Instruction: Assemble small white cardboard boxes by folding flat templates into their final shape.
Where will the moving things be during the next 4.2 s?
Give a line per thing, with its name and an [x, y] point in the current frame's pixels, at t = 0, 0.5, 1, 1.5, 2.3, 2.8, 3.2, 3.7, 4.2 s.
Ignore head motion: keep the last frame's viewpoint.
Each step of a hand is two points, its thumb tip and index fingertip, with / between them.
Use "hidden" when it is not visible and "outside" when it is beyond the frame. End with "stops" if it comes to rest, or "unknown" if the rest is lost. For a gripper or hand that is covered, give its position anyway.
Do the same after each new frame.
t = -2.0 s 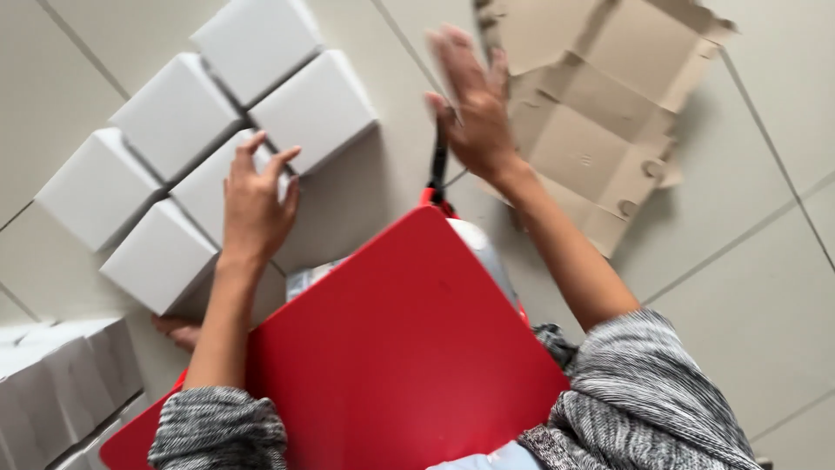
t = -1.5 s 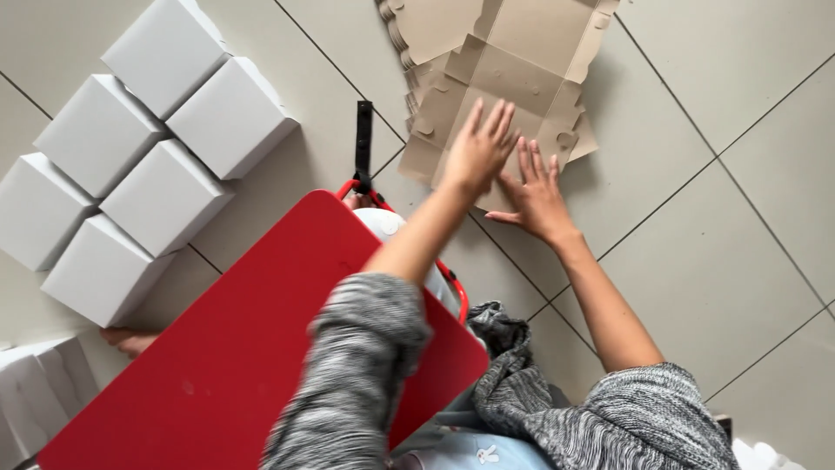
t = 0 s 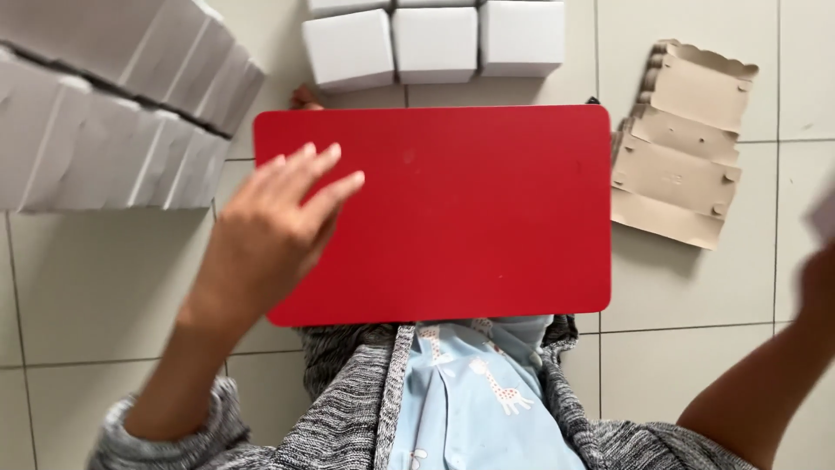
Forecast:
white cardboard box template with brown inside: [823, 217] [418, 183] [410, 169] [423, 176] [413, 178] [419, 180] [426, 181] [447, 178] [443, 187]
left hand: [334, 207]/[358, 175] [390, 328]/[371, 286] [400, 310]/[375, 269] [392, 307]/[340, 276] [392, 292]/[389, 257] [394, 300]/[391, 258] [380, 293]/[383, 264] [379, 218]/[334, 175] [434, 234]/[429, 190]
right hand: [813, 246]/[804, 254] [477, 297]/[449, 290] [494, 275]/[472, 265] [460, 256]/[455, 233] [445, 283]/[446, 249] [448, 285]/[449, 253] [488, 283]/[483, 264] [508, 205]/[557, 170] [418, 236]/[428, 191]

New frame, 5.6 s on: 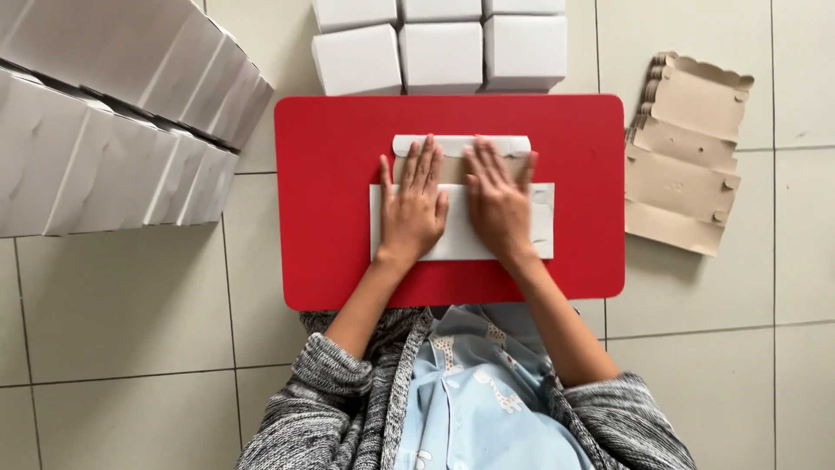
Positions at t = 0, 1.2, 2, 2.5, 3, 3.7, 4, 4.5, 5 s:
white cardboard box template with brown inside: [462, 198] [460, 198] [425, 172] [419, 203] [410, 210] [389, 220] [389, 222] [437, 230] [459, 238]
left hand: [446, 191]/[441, 148] [473, 203]/[468, 188] [499, 234]/[484, 227] [489, 250]/[492, 238] [485, 255]/[490, 246] [480, 261]/[484, 252] [486, 274]/[476, 249] [451, 301]/[457, 320] [397, 369]/[398, 264]
right hand: [469, 176]/[464, 147] [532, 138]/[529, 132] [516, 215]/[525, 214] [500, 244]/[512, 255] [497, 248]/[508, 259] [490, 248]/[498, 257] [482, 257]/[486, 259] [594, 198]/[583, 140] [509, 284]/[522, 265]

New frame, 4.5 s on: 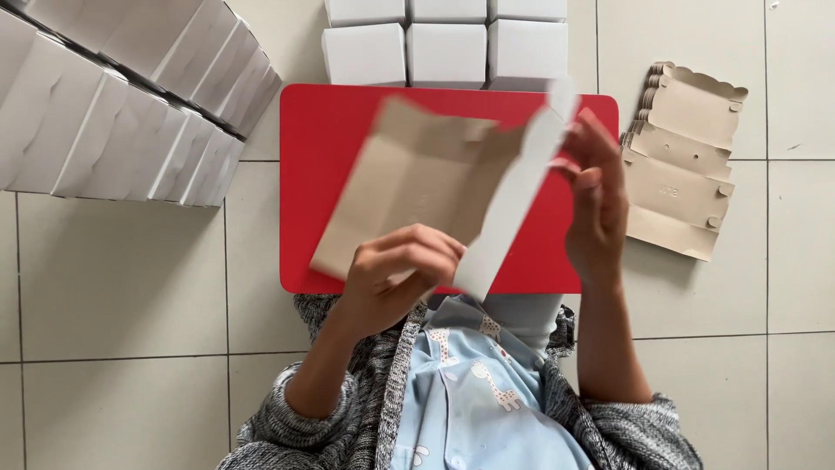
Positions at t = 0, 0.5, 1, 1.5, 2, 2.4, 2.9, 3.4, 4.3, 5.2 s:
white cardboard box template with brown inside: [444, 196] [463, 212] [440, 207] [426, 211] [414, 214] [451, 176] [457, 170] [457, 171] [395, 185] [418, 183]
left hand: [454, 265]/[458, 283] [400, 322]/[405, 226] [460, 281]/[454, 255] [457, 287]/[458, 228] [465, 271]/[502, 269] [413, 276]/[407, 236] [437, 250]/[456, 222] [467, 243]/[474, 233] [453, 248]/[444, 259] [461, 251]/[469, 252]
right hand: [594, 172]/[586, 120] [510, 256]/[523, 240] [483, 259]/[483, 261] [471, 241]/[471, 244] [500, 265]/[485, 216] [523, 248]/[565, 271] [459, 253]/[455, 234] [597, 183]/[601, 157] [489, 281]/[495, 265] [481, 254]/[489, 266]

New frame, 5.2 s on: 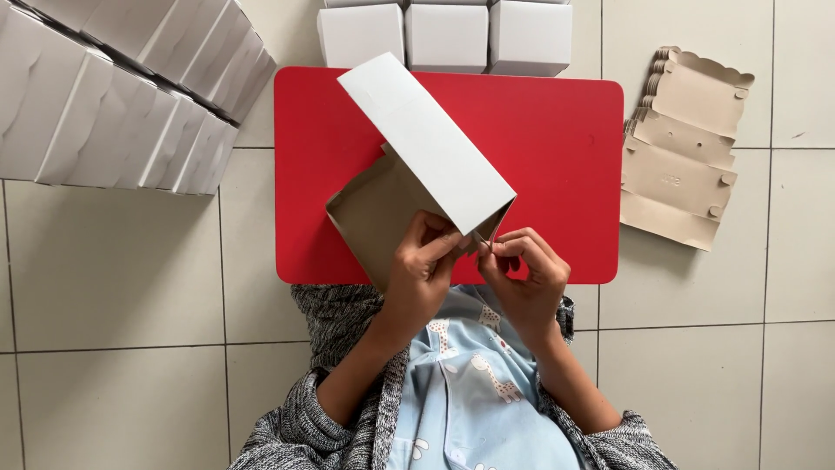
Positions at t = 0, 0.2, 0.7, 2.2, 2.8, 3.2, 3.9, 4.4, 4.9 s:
white cardboard box template with brown inside: [417, 170] [418, 169] [419, 170] [401, 178] [395, 179] [462, 215] [458, 205] stops
left hand: [462, 240]/[470, 241] [468, 240]/[478, 240] [465, 272]/[493, 215] [463, 243]/[459, 240] [460, 242]/[473, 232] [472, 307]/[516, 249] [479, 227]/[477, 239] [430, 183]/[453, 192] [426, 171]/[438, 187]
right hand: [482, 243]/[490, 256] [479, 240]/[485, 247] [474, 238]/[498, 237] [467, 250]/[472, 246] [546, 313]/[521, 189] [552, 288]/[557, 195] [538, 215]/[563, 175] [518, 210]/[532, 180] [533, 199]/[522, 189]

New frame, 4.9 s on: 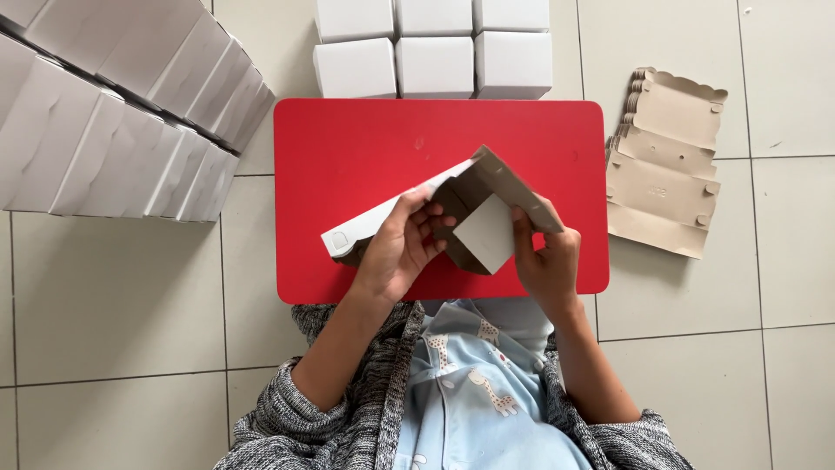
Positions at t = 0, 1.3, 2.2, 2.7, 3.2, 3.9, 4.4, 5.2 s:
white cardboard box template with brown inside: [450, 211] [438, 232] [435, 228] [435, 230] [436, 231] [443, 226] [444, 219] [443, 214]
left hand: [419, 186]/[431, 201] [453, 221]/[463, 224] [443, 253]/[452, 254] [453, 250]/[462, 233] [453, 254]/[458, 224] [473, 262]/[471, 239] [471, 252]/[479, 235] [473, 238]/[474, 209]
right hand: [521, 209]/[511, 200] [470, 218]/[470, 219] [459, 221]/[448, 212] [459, 217]/[459, 214] [455, 232]/[447, 223] [455, 230]/[459, 194] [479, 252]/[493, 218] [491, 233]/[494, 240]

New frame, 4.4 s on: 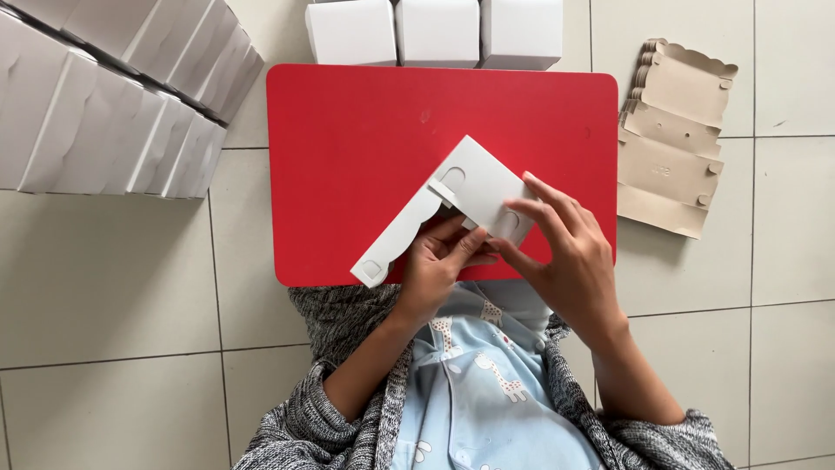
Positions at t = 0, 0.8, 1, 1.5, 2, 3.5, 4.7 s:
white cardboard box template with brown inside: [454, 202] [455, 197] [455, 198] [457, 186] [457, 177] [447, 216] [416, 114]
left hand: [481, 236]/[490, 218] [485, 222]/[485, 191] [480, 223]/[479, 194] [498, 216]/[498, 185] [492, 257]/[462, 194] [429, 222]/[416, 166] [379, 134]/[351, 122]
right hand: [492, 238]/[509, 203] [508, 219]/[511, 226] [513, 217]/[515, 225] [509, 209]/[512, 217] [498, 223]/[495, 205] [456, 292]/[453, 240] [470, 116]/[464, 104]

